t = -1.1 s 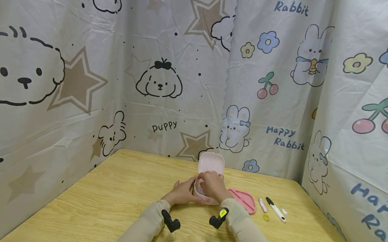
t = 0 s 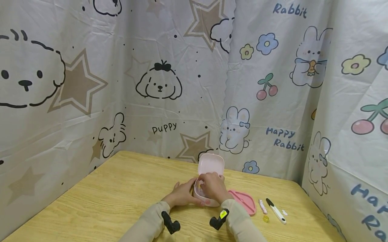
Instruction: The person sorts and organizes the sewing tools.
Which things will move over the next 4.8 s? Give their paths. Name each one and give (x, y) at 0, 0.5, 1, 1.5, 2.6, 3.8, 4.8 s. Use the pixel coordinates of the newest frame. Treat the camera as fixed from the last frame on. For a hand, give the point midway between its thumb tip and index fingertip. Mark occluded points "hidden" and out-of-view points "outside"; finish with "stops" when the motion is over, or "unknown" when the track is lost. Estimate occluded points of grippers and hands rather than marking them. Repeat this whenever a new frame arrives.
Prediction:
right hand: (199, 181) (201, 179) (209, 179) (222, 178) (234, 191) (232, 197) (234, 194)

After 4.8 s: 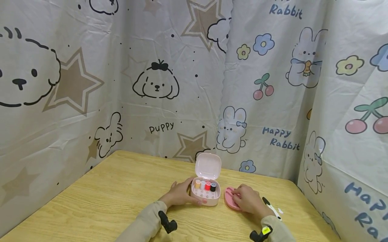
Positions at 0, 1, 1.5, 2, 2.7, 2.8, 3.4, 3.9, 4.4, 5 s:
pink divided tray insert: (233, 200) (234, 198) (234, 197) (233, 196) (230, 192) (228, 190) (219, 188) (212, 186) (204, 186) (201, 187)
right hand: (231, 194) (231, 191) (231, 190) (231, 190) (227, 187) (226, 186) (218, 183) (212, 182) (204, 182) (201, 183)

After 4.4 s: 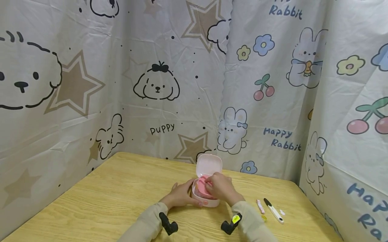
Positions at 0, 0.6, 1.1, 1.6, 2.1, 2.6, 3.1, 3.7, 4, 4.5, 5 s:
right hand: (205, 183) (201, 184) (201, 184) (200, 186) (200, 185) (200, 185) (202, 184) (212, 180) (219, 179) (233, 181) (247, 187)

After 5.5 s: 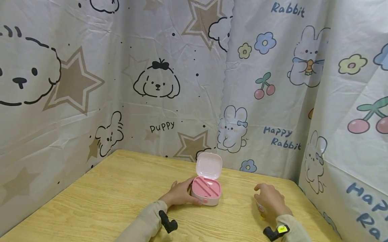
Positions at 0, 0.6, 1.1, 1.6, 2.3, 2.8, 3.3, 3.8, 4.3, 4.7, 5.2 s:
small pink and white seam ripper: (260, 206) hidden hidden hidden (257, 199) (255, 196) (252, 194) (245, 191) (236, 186) (227, 182) (213, 179)
right hand: (253, 190) (255, 198) (253, 198) (253, 198) (252, 196) (251, 194) (249, 192) (242, 190) (234, 186) (225, 182) (210, 180)

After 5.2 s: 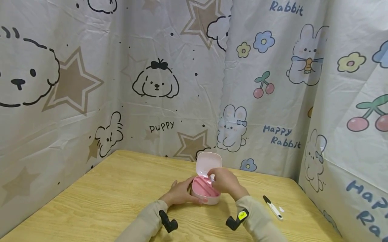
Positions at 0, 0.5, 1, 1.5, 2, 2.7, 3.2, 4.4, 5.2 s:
small pink and white seam ripper: (213, 178) (202, 180) (199, 182) (199, 183) (200, 184) stops
right hand: (210, 179) (200, 181) (198, 183) (198, 183) (199, 183) (199, 182) (206, 181) (234, 183) (253, 197)

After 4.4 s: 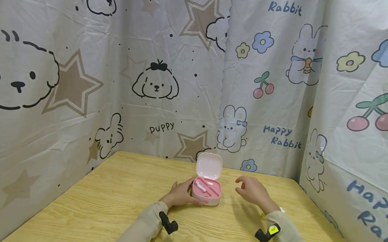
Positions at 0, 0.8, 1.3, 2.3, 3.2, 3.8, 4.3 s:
yellow thimble ring: (263, 216) (263, 216) (263, 216) (264, 214) (264, 213) (263, 210) (261, 207)
right hand: (235, 184) (253, 198) (257, 209) (257, 212) (258, 211) (257, 208) (256, 206)

